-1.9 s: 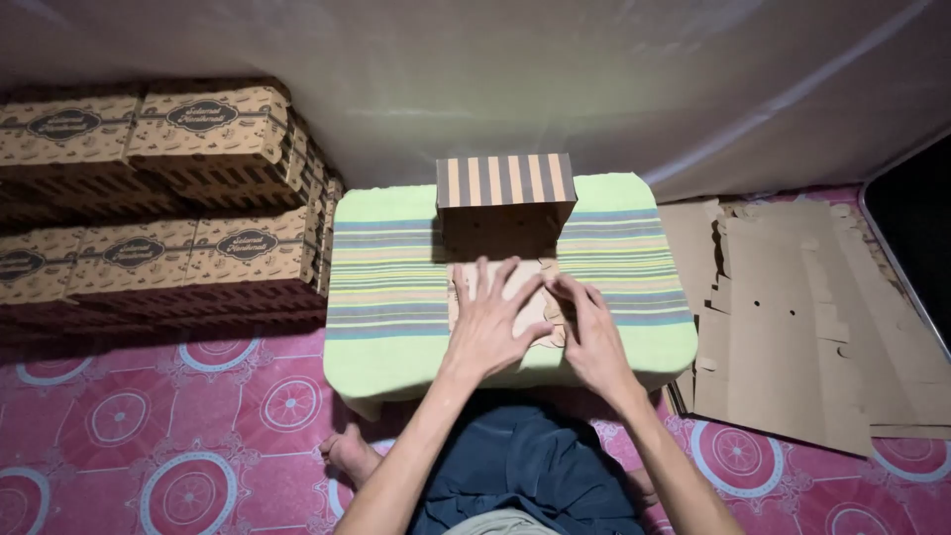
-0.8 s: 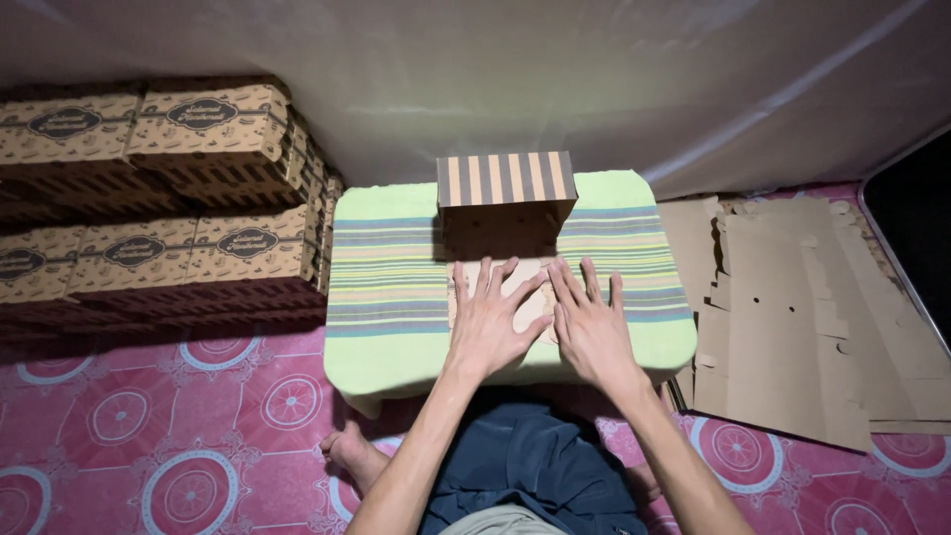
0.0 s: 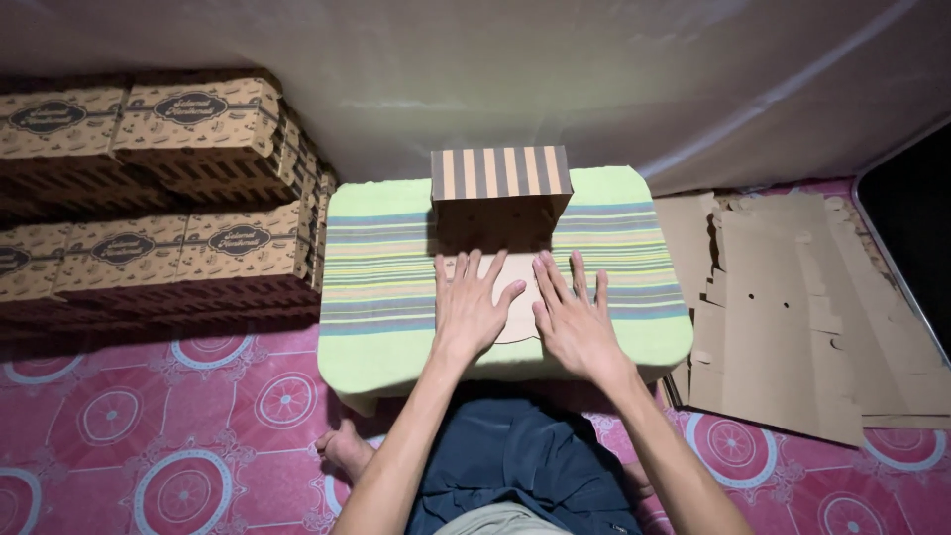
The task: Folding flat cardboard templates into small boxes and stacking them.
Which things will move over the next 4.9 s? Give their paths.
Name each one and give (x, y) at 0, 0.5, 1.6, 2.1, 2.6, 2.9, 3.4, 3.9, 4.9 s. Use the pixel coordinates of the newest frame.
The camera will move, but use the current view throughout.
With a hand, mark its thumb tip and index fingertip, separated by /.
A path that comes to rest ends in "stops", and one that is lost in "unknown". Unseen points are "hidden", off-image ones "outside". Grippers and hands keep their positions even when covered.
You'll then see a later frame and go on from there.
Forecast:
left hand: (522, 283)/(504, 252) (518, 311)/(501, 271) (513, 325)/(496, 283) (505, 380)/(496, 323) (468, 374)/(478, 338) (443, 363)/(467, 327) (454, 329)/(448, 326) (456, 323)/(447, 324) (429, 317)/(426, 276)
right hand: (537, 305)/(537, 265) (535, 315)/(535, 273) (537, 315)/(534, 272) (536, 317)/(542, 269) (559, 348)/(542, 325) (555, 330)/(552, 318) (568, 311)/(560, 311) (561, 300)/(561, 312) (446, 325)/(442, 309)

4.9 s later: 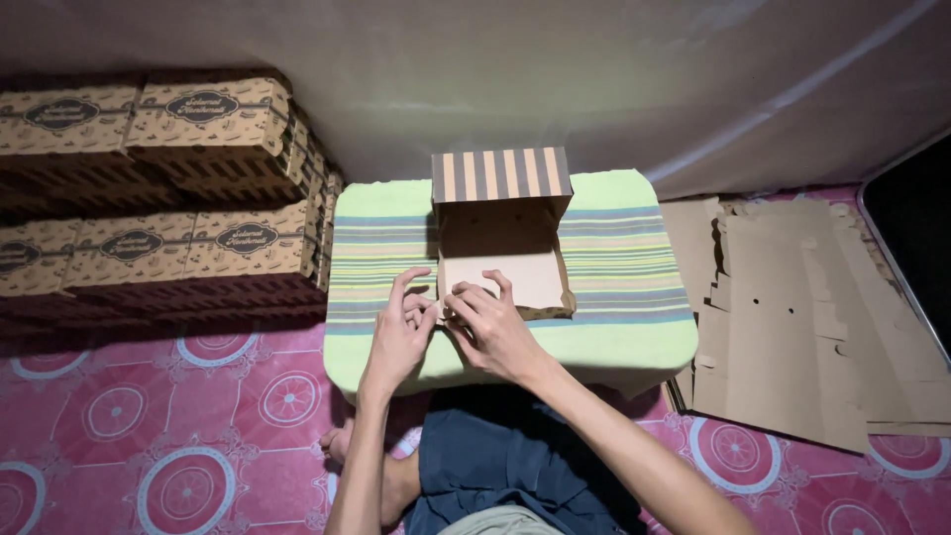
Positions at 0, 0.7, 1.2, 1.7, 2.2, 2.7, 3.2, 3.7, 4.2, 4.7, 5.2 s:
left hand: (431, 313)/(428, 272) (446, 315)/(437, 278) (447, 317)/(440, 282) (449, 316)/(437, 275) (449, 314)/(435, 270) stops
right hand: (448, 321)/(444, 305) (454, 320)/(446, 310) (457, 319)/(446, 308) (461, 319)/(446, 309) (458, 316)/(451, 315) (462, 317)/(452, 311) (465, 320)/(448, 315) (469, 320)/(446, 314) (471, 320)/(450, 313) (470, 325)/(449, 316) (457, 312)/(455, 321)

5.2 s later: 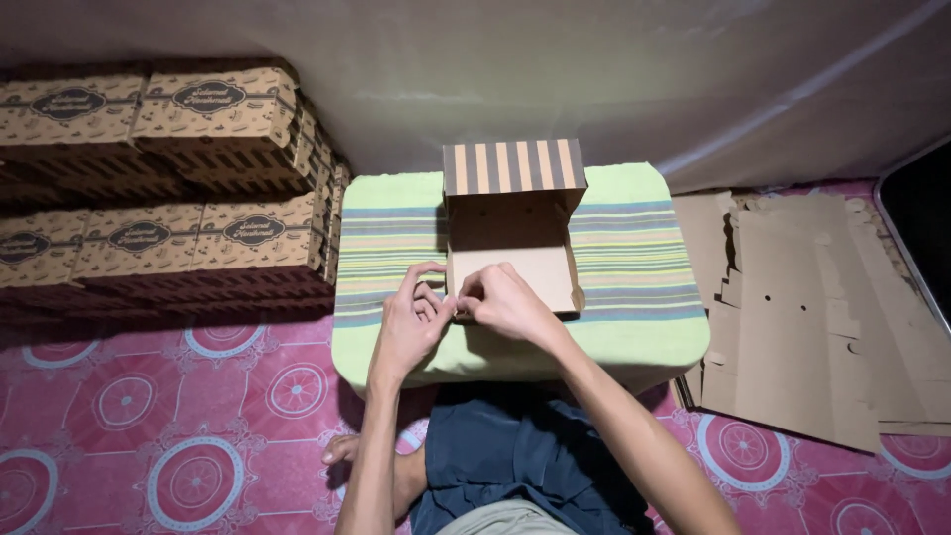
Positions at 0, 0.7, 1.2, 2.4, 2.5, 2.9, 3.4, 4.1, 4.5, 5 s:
left hand: (452, 303)/(445, 271) (448, 307)/(459, 299) (448, 312)/(458, 303) (451, 305)/(458, 290) (497, 311)/(500, 294) (577, 304)/(570, 287) (569, 302)/(563, 289) (565, 306)/(563, 291) stops
right hand: (464, 305)/(462, 314) (462, 303)/(467, 311) (460, 304)/(463, 313) (575, 288)/(569, 280) (579, 290)/(571, 281) (578, 290)/(568, 288) (563, 303)/(563, 291) stops

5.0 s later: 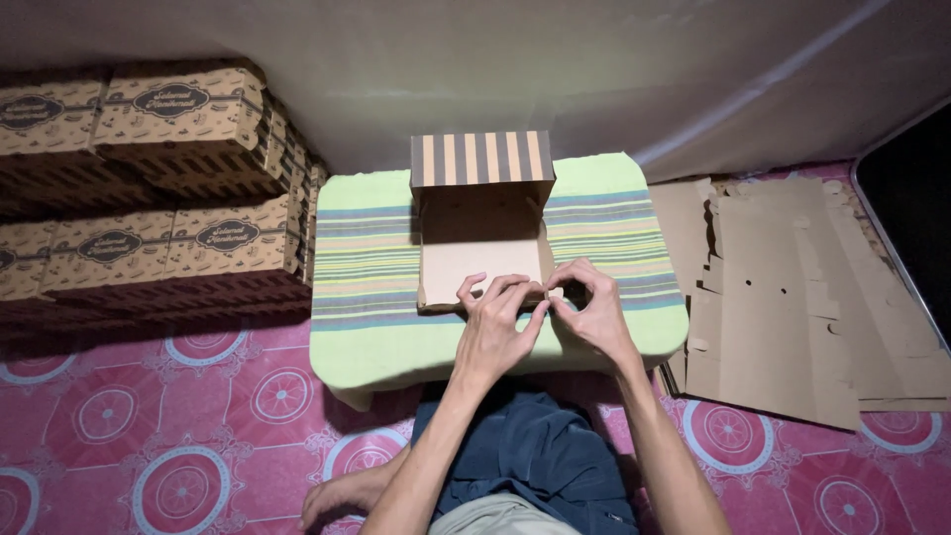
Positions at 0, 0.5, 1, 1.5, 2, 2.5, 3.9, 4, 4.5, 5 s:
left hand: (544, 302)/(543, 292) (544, 301)/(546, 291) (545, 301)/(548, 287) (545, 302)/(548, 290) (539, 293)/(544, 287) (539, 295)/(536, 275) (451, 299)/(438, 305) (456, 302)/(443, 311) (467, 317)/(450, 320) (462, 306)/(449, 308)
right hand: (548, 301)/(548, 290) (547, 300)/(547, 287) (547, 299)/(549, 284) (548, 299)/(543, 280) (548, 296)/(543, 280) (546, 291)/(541, 281) (559, 283)/(558, 283) (560, 282)/(561, 283) (565, 279)/(563, 279) (545, 306)/(544, 263)

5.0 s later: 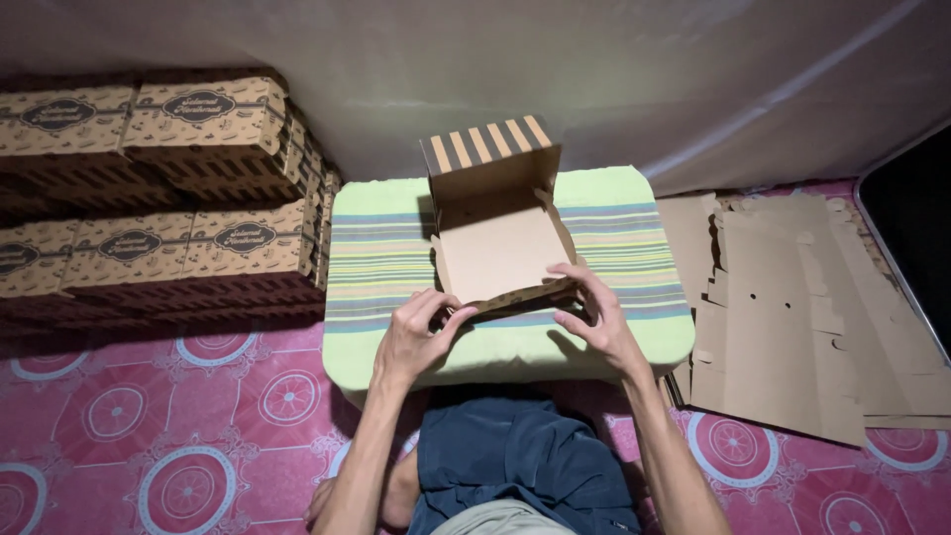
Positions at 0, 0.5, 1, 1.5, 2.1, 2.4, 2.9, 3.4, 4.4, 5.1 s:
printed brown cardboard box: (498, 223) (538, 259) (568, 242) (564, 243) (507, 227) (503, 237) (499, 255) stops
left hand: (472, 310)/(459, 311) (423, 270)/(403, 248) (463, 304)/(452, 274) (474, 319)/(462, 289) (461, 292)/(420, 248) (461, 295)/(427, 252) (446, 293)/(418, 250) (443, 297)/(443, 259) (436, 296)/(440, 269) (432, 302)/(442, 272)
right hand: (554, 312)/(552, 270) (642, 268)/(659, 269) (705, 171)/(696, 154) (598, 267)/(681, 251) (581, 206)/(576, 105) (579, 223)/(571, 143) (567, 267)/(547, 243) (574, 297)/(555, 260) (562, 301)/(552, 270) (573, 304)/(567, 267)

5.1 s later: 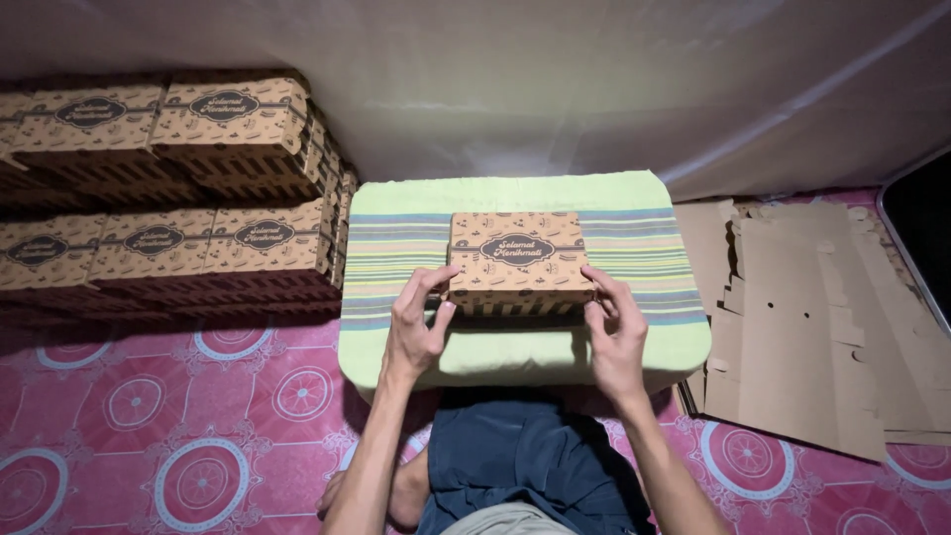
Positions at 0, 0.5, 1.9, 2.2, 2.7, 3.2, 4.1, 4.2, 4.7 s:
printed brown cardboard box: (516, 260) (520, 259) (522, 267) (522, 268) (523, 265) (463, 267) (276, 352) (280, 347) (283, 340)
left hand: (450, 299)/(460, 270) (457, 310)/(460, 273) (485, 303)/(473, 257) (495, 289)/(473, 256) (520, 312)/(474, 248) (450, 295)/(405, 257) (232, 374)/(219, 385) (238, 370)/(227, 379) (248, 366)/(235, 376)
right hand: (590, 306)/(586, 269) (574, 305)/(584, 271) (561, 271)/(567, 209) (565, 275)/(569, 210) (568, 266)/(568, 211) (574, 252)/(571, 209) (538, 265)/(533, 248) stops

